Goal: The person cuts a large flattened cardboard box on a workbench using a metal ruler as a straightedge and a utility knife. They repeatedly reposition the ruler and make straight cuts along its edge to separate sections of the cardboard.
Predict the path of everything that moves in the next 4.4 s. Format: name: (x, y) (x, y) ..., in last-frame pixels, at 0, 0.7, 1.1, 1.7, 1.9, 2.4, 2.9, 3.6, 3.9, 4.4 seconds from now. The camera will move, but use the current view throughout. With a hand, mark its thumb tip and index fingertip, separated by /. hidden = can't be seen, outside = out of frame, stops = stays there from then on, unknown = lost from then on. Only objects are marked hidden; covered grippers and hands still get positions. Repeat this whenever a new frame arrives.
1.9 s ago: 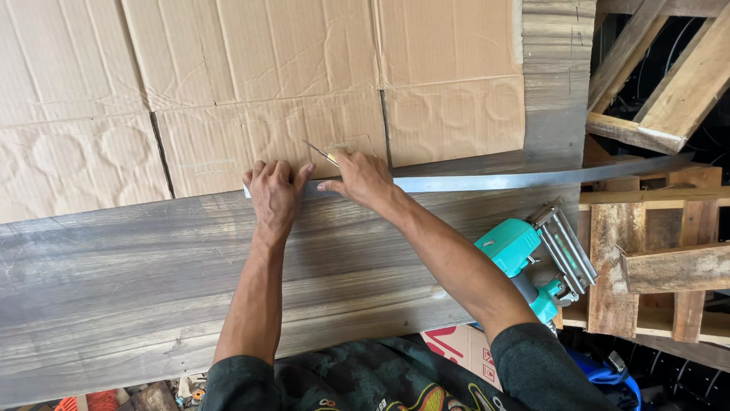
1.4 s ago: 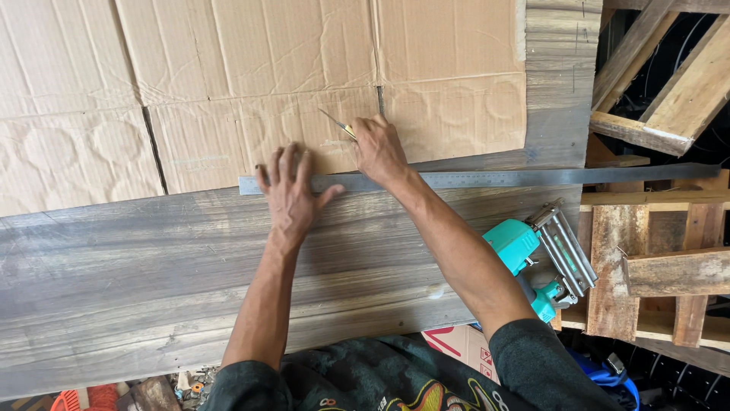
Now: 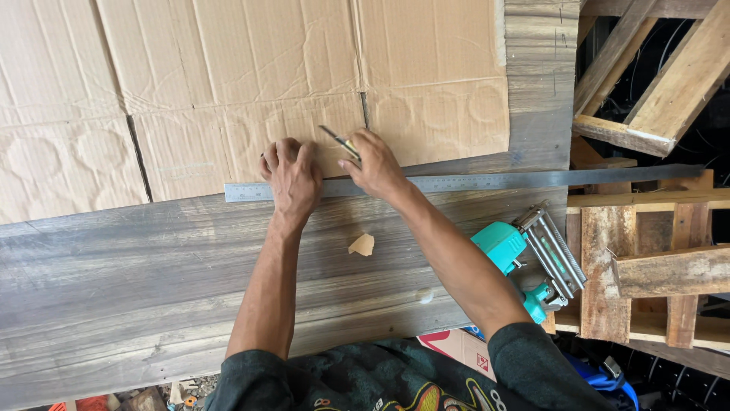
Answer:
long steel ruler: (465, 183) (465, 183) (465, 183) (465, 183) (465, 183) (465, 183) (465, 183) (459, 183) (459, 185) (452, 173)
yellow and black utility knife: (352, 151) (330, 149) (326, 145) (328, 151) (326, 152) (332, 147) (342, 142) (355, 174) (349, 184) (353, 169)
left hand: (311, 167)/(314, 152) (312, 168)/(306, 147) (314, 169)/(313, 159) (317, 162)/(310, 156) (309, 167)/(301, 153) (312, 166)/(310, 150) (313, 157)/(307, 158) (310, 206)/(298, 173) (311, 208)/(295, 187) (320, 191)/(296, 175)
right hand: (341, 157)/(346, 152) (323, 151)/(326, 149) (325, 151)/(325, 145) (323, 154)/(319, 147) (320, 150)/(319, 149) (324, 151)/(322, 146) (334, 145)/(334, 146) (347, 187)/(345, 171) (338, 201)/(343, 182) (329, 167)/(348, 167)

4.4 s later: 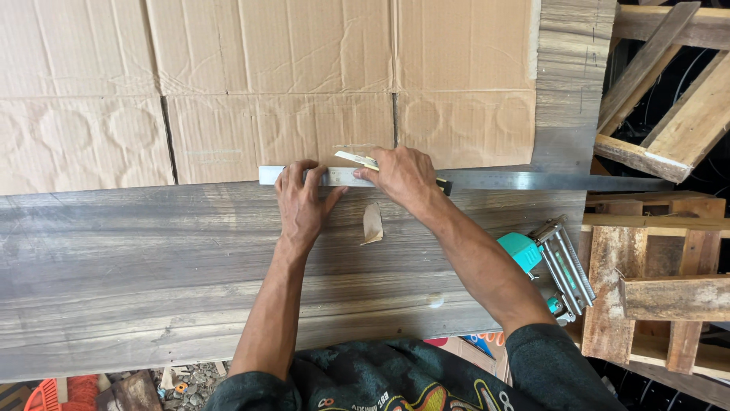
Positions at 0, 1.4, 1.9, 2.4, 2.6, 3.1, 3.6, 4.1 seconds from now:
long steel ruler: (479, 180) (435, 183) (401, 182) (421, 180) (426, 175) (423, 176) stops
yellow and black utility knife: (383, 169) (312, 170) (269, 170) (316, 179) (309, 178) (300, 184) stops
left hand: (346, 188)/(324, 170) (267, 185)/(234, 152) (226, 182)/(191, 152) (253, 192)/(222, 156) (254, 197)/(227, 163) (243, 209)/(217, 174) (235, 205)/(198, 173) (236, 205)/(196, 174)
right hand: (360, 165)/(378, 167) (288, 186)/(296, 140) (244, 179)/(258, 137) (281, 188)/(282, 166) (288, 184)/(284, 162) (283, 190)/(276, 168) stops

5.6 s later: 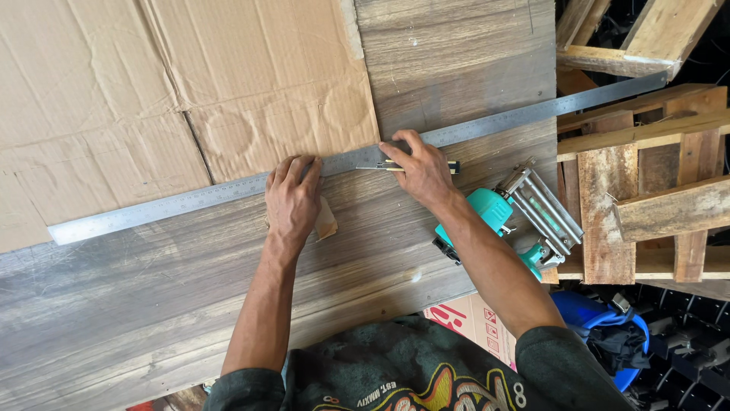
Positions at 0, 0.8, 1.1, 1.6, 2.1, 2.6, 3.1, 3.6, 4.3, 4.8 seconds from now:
long steel ruler: (365, 158) (362, 162) (361, 161) (362, 162) (363, 160) (362, 160) (360, 160) (332, 174) (295, 185) (287, 187)
yellow and black utility knife: (407, 168) (406, 172) (407, 171) (409, 168) (412, 170) (411, 170) (389, 172) (240, 204) (116, 215) (129, 201)
left hand: (321, 177)/(320, 161) (320, 181)/(319, 166) (320, 183)/(320, 166) (320, 183)/(319, 166) (319, 182)/(318, 167) (318, 180)/(320, 166) (317, 181)/(319, 166) (168, 224)/(127, 215) (147, 241)/(101, 225) (147, 240)/(98, 226)
right hand: (391, 164)/(384, 149) (391, 169)/(384, 155) (391, 168)/(384, 155) (391, 168)/(386, 149) (392, 166)/(389, 148) (395, 165)/(388, 147) (364, 174)/(361, 142) (222, 208)/(212, 188) (82, 224)/(78, 216) (105, 213)/(95, 210)

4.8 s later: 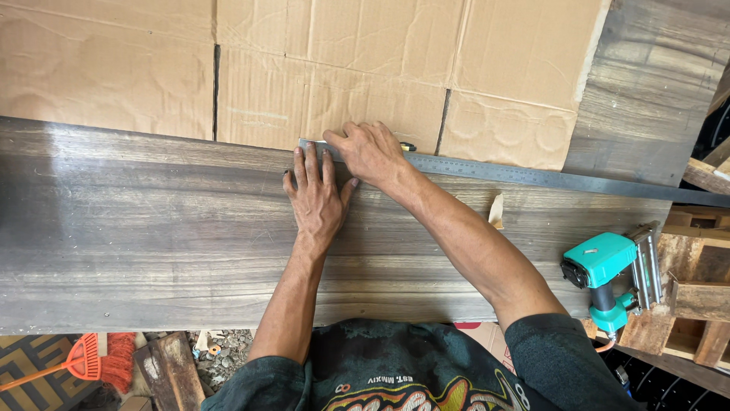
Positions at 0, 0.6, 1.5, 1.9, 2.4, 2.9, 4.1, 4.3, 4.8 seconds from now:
long steel ruler: (538, 178) (536, 176) (540, 179) (539, 177) (541, 177) (547, 179) (557, 181) stops
yellow and black utility knife: (364, 144) (372, 145) (394, 150) (413, 153) (413, 153) (437, 158) (462, 164) (464, 163) (474, 163)
left hand: (358, 181)/(326, 154) (361, 183)/(326, 153) (377, 203)/(336, 154) (371, 197)/(333, 153) (395, 213)/(360, 155) (412, 232)/(380, 159) (462, 228)/(419, 163) (471, 222)/(421, 162) (480, 223)/(432, 165)
right hand: (340, 146)/(329, 140) (351, 148)/(337, 141) (370, 148)/(359, 145) (386, 152)/(380, 148) (389, 154)/(378, 147) (411, 158)/(402, 151) (446, 163)/(433, 155) (448, 164)/(436, 156) (456, 166)/(447, 159)

